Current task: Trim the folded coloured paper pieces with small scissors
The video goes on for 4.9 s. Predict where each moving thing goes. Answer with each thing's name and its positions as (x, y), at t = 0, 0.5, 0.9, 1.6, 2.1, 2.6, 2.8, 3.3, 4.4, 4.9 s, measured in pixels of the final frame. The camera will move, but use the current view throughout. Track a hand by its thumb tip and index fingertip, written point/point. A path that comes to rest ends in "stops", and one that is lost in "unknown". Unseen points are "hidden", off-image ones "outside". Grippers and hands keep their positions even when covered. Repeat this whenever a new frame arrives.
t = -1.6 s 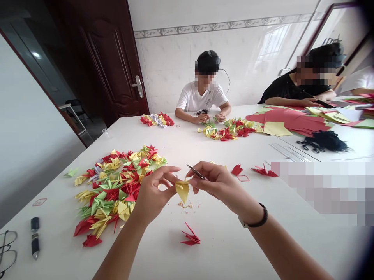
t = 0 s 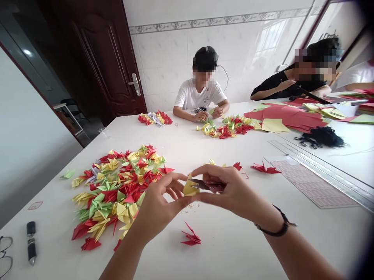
small scissors: (205, 185) (216, 163) (197, 176) (219, 159) (208, 162) (206, 184) (204, 186) (203, 187) (196, 180) (198, 178)
yellow paper crane: (191, 188) (222, 175) (226, 175) (226, 175) (226, 175) hidden hidden hidden hidden hidden
red paper crane: (192, 237) (192, 237) (192, 237) (192, 237) (196, 202) (188, 191) (190, 192) (188, 190) (186, 186) (190, 186)
left hand: (194, 196)/(190, 177) (181, 187)/(179, 182) (181, 185)/(180, 179) (183, 203)/(180, 196) (199, 207)/(201, 208) (192, 190)/(194, 192) (192, 191)/(196, 190) (190, 190)/(192, 188) (188, 186)/(185, 181) (183, 182)/(185, 181)
right hand: (194, 197)/(193, 179) (215, 168)/(215, 163) (200, 178)/(202, 182) (219, 162)/(219, 158) (206, 166)/(207, 167) (202, 190)/(207, 189) (203, 191)/(208, 191) (203, 191)/(210, 192) (193, 189)/(192, 188) (194, 185)/(192, 184)

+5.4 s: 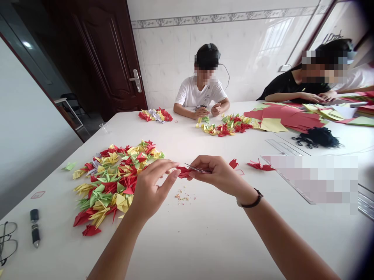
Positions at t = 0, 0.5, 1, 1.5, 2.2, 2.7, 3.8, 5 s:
small scissors: (195, 169) (195, 169) (198, 166) (198, 167) (195, 167) (195, 168) (193, 168) (204, 176)
left hand: (177, 173)/(180, 165) (183, 174)/(183, 164) (186, 177)/(189, 164) (188, 176)/(187, 166) (185, 173)/(187, 166) (185, 173)/(186, 165) (184, 172)/(184, 171) (187, 176)/(182, 173)
right hand: (189, 174)/(190, 174) (189, 173)/(189, 174) (191, 173)/(190, 174) (191, 174)/(189, 172) (189, 174)/(186, 170) (189, 173)/(185, 170) (190, 170)/(190, 172) (196, 181)/(203, 181)

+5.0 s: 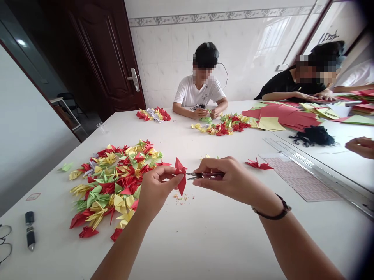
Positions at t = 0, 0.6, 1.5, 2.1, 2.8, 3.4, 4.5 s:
small scissors: (202, 176) (198, 177) (193, 176) (197, 155) (215, 152) (211, 150) (197, 158)
red paper crane: (181, 174) (183, 178) (181, 180) (189, 169) (218, 167) (218, 167) hidden
red paper crane: (116, 234) (116, 234) (116, 234) (116, 234) (117, 241) (136, 253) (197, 180)
left hand: (185, 175)/(180, 173) (188, 179)/(182, 178) (187, 177)/(180, 165) (177, 174)/(173, 164) (129, 225)/(115, 208) (141, 253)/(136, 237) (192, 182)/(182, 162)
right hand: (194, 181)/(201, 181) (190, 179)/(199, 180) (184, 197)/(175, 157) (189, 163)/(187, 154) (211, 157)/(211, 148) (206, 152)/(206, 148) (190, 166)/(192, 172)

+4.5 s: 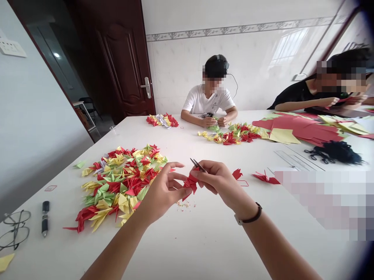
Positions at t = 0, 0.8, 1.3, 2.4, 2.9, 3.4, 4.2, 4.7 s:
small scissors: (199, 166) (187, 166) (191, 177) (192, 181) (190, 180) (191, 180) (188, 177) (185, 181)
red paper crane: (191, 184) (171, 170) (169, 168) (166, 173) (163, 174) (164, 175) (167, 175) (169, 179)
left hand: (192, 188)/(184, 168) (178, 180)/(177, 179) (176, 179)/(176, 174) (179, 178)/(175, 180) (178, 177)/(172, 181) (179, 178)/(172, 182) (178, 178)/(171, 178) (175, 181)/(172, 181)
right hand: (191, 173)/(193, 179) (187, 169)/(185, 173) (189, 177)/(191, 181) (186, 184)/(192, 185) (186, 183)/(191, 185) (187, 183)/(193, 187) (183, 179)/(190, 186) (180, 181)/(185, 186)

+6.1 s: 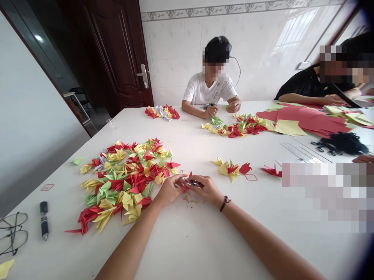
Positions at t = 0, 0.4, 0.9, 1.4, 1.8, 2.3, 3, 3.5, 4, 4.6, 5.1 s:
small scissors: (195, 184) (194, 186) (193, 178) (191, 179) (191, 179) (191, 180) (191, 183) (190, 182) (191, 177) (192, 180) (214, 163)
red paper crane: (187, 180) (184, 182) (176, 176) (176, 176) (176, 177) (177, 178) (176, 180) (176, 179) (176, 177) (187, 184) (208, 163)
left hand: (189, 191)/(190, 175) (189, 192)/(190, 175) (179, 176)/(177, 171) (180, 176)/(177, 169) (181, 176)/(179, 169) (182, 177)/(179, 169) (186, 183)/(181, 170) (185, 181)/(181, 168) (184, 178)/(177, 168) (190, 188)/(188, 170) (161, 195)/(159, 184)
right hand: (189, 185)/(186, 182) (187, 189)/(183, 187) (189, 180)/(190, 179) (189, 180)/(190, 183) (189, 179)/(192, 184) (188, 180)/(192, 185) (187, 183)/(190, 186) (187, 183)/(189, 186) (190, 178)/(191, 181) (188, 182)/(189, 182) (209, 162)/(211, 165)

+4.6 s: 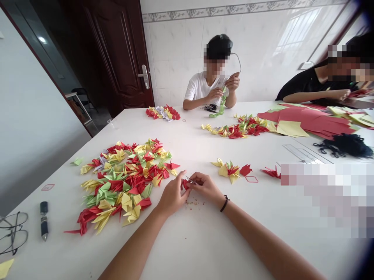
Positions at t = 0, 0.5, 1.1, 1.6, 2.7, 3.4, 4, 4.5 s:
small scissors: (191, 181) (214, 164) (212, 166) (213, 165) (212, 166) (212, 168) (209, 167) (196, 179)
red paper crane: (186, 185) (207, 165) (210, 167) stops
yellow paper crane: hidden hidden hidden (127, 194) (182, 230) (190, 234) (184, 194) (176, 177)
yellow paper crane: hidden hidden hidden hidden (192, 236) (202, 245) (202, 248) (202, 248)
left hand: (189, 189)/(188, 171) (160, 196)/(159, 185) (141, 202)/(132, 192) (136, 193)/(132, 184) (202, 263)/(190, 214) (197, 247)/(195, 238) (191, 200)/(187, 190) (180, 182)/(176, 172)
right hand: (187, 183)/(189, 184) (208, 164)/(211, 166) (208, 167)/(212, 157) (208, 168)/(207, 166) (208, 170)/(206, 168) (207, 171)/(205, 169) (205, 170)/(204, 169) (194, 183)/(193, 182)

